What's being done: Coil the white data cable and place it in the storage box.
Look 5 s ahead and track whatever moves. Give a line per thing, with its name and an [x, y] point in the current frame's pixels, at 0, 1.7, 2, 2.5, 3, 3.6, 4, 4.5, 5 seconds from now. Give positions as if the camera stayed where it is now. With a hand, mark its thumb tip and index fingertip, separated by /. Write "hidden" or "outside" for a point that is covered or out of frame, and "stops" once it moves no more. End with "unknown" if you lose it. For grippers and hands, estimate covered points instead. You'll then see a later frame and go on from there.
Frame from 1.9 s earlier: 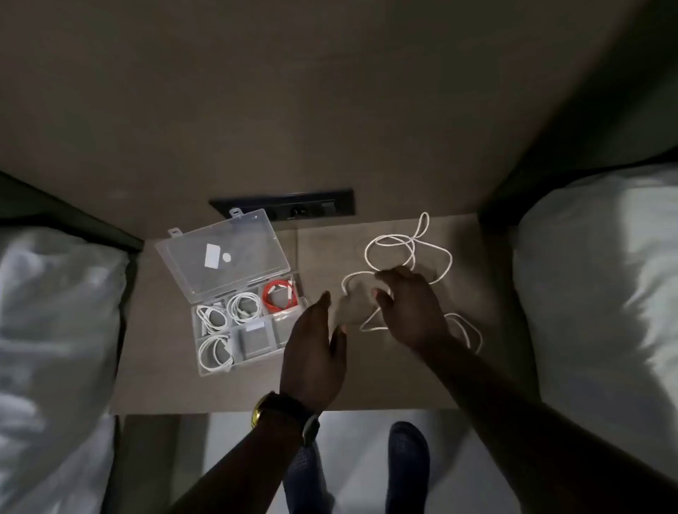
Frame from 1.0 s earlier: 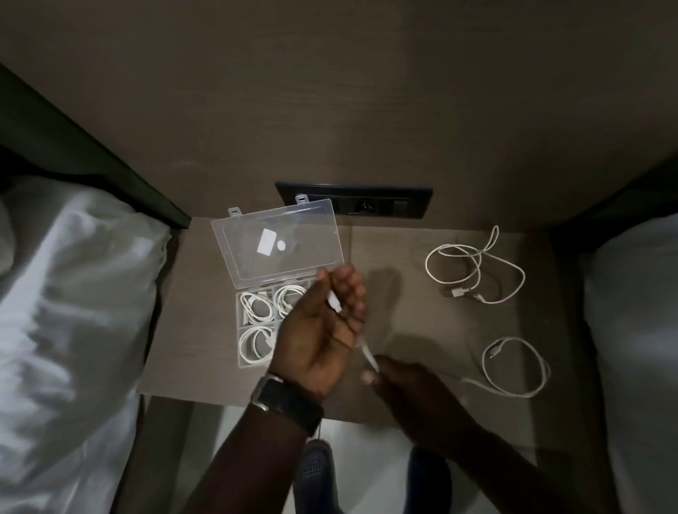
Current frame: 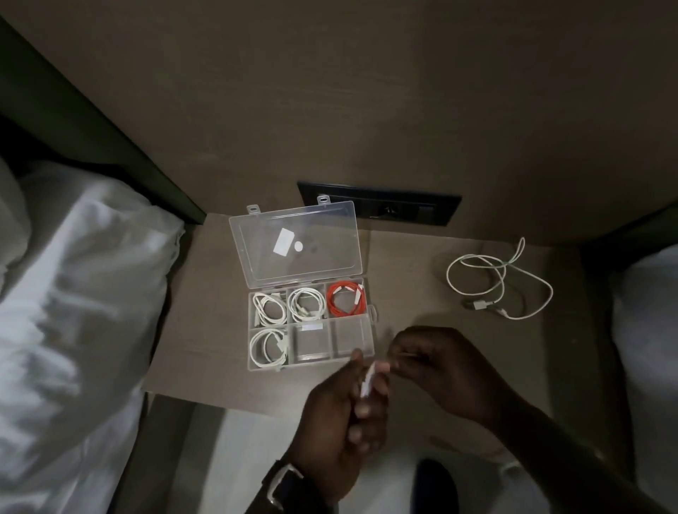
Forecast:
white data cable: [370, 378] hidden hidden hidden hidden [345, 332] [346, 334] [348, 337] [350, 342]

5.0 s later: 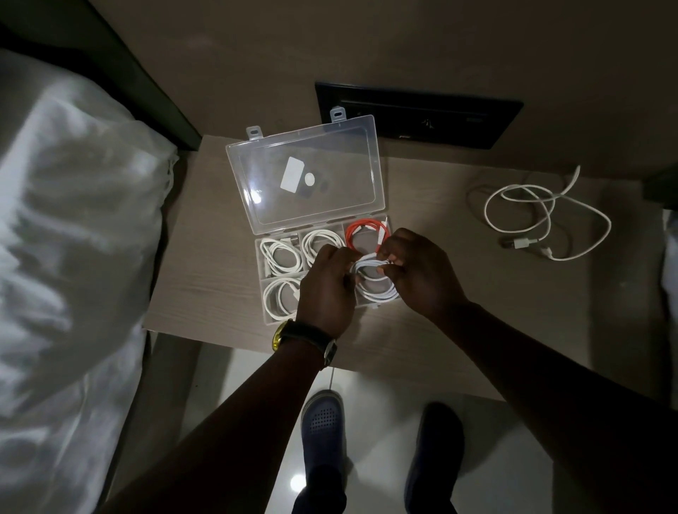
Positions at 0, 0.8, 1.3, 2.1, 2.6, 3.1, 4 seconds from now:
white data cable: [374, 279] [378, 286] [379, 295] [386, 296] [387, 296] [392, 295] [392, 293]
left hand: [345, 275]/[360, 257] [351, 283]/[364, 266] [351, 286]/[366, 274] [359, 283]/[370, 283] [376, 299]/[376, 283] [375, 297]/[381, 282] [396, 312]/[406, 300]
right hand: [387, 269]/[384, 262] [384, 273]/[381, 264] [395, 279]/[387, 285] [402, 302]/[400, 283] [392, 298]/[397, 278] [392, 305]/[401, 282] [589, 285]/[579, 270]

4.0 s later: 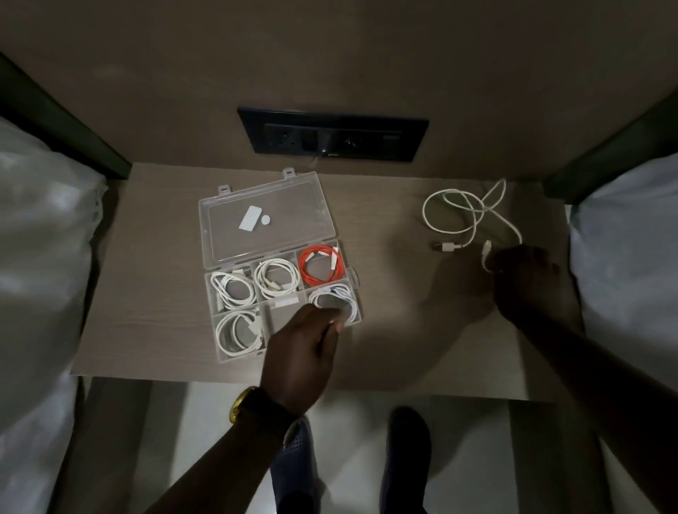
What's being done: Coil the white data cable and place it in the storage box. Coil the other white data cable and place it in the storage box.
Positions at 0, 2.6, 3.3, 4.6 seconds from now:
white data cable: [472, 217] hidden [282, 339] [296, 330]

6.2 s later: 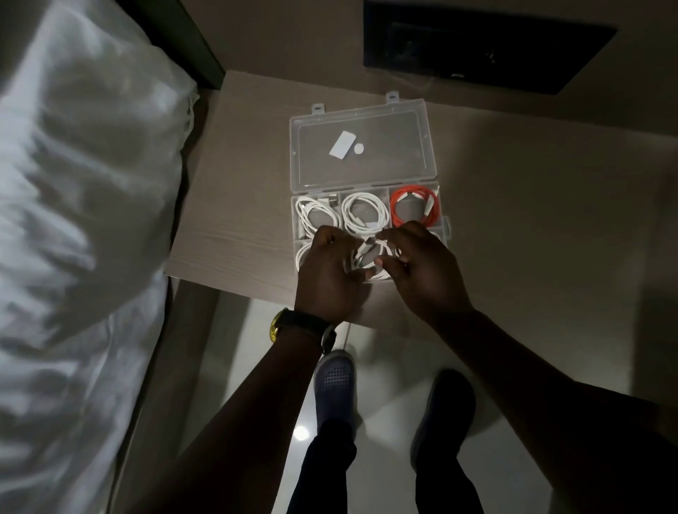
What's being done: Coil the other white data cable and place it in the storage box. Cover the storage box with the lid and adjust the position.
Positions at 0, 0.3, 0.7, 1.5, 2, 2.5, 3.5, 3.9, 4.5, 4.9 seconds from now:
clear plastic storage box with hinged lid: [367, 195] [367, 195] [367, 195] [367, 195] [367, 195] [365, 199] [368, 245] stops
left hand: [375, 266]/[366, 246] [366, 267]/[373, 250] [359, 269]/[367, 259] [363, 272]/[364, 251] [348, 253]/[349, 247] [300, 222]/[294, 200] [295, 232]/[300, 205] [323, 289]/[306, 233] [326, 294]/[291, 229] [341, 302]/[295, 230]
right hand: [381, 259]/[379, 239] [387, 255]/[380, 249] [389, 268]/[379, 254] [392, 274]/[386, 248] [387, 281]/[379, 258] [432, 211]/[435, 182] [444, 223]/[434, 202] [422, 275]/[437, 216] [416, 282]/[438, 214] [410, 297]/[436, 226]

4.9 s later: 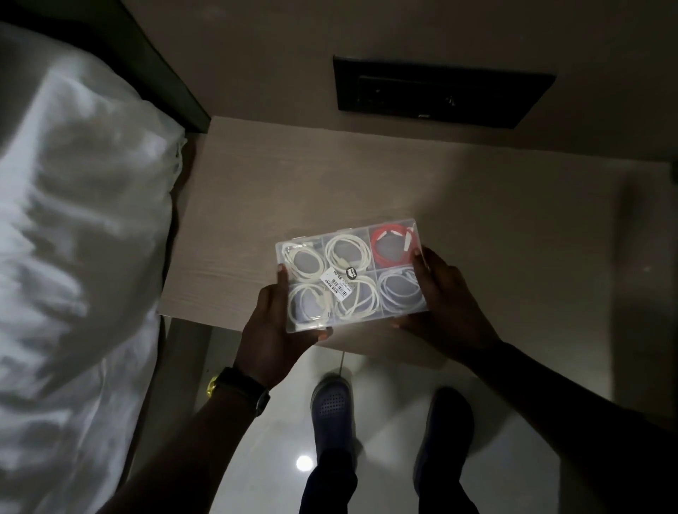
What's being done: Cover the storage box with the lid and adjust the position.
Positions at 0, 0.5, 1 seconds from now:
clear plastic storage box with hinged lid: [352, 276] [359, 256] [399, 193]
left hand: [330, 332]/[282, 265] [337, 321]/[310, 253] [330, 209]/[336, 196]
right hand: [397, 322]/[416, 252] [398, 305]/[426, 237] [453, 233]/[465, 196]

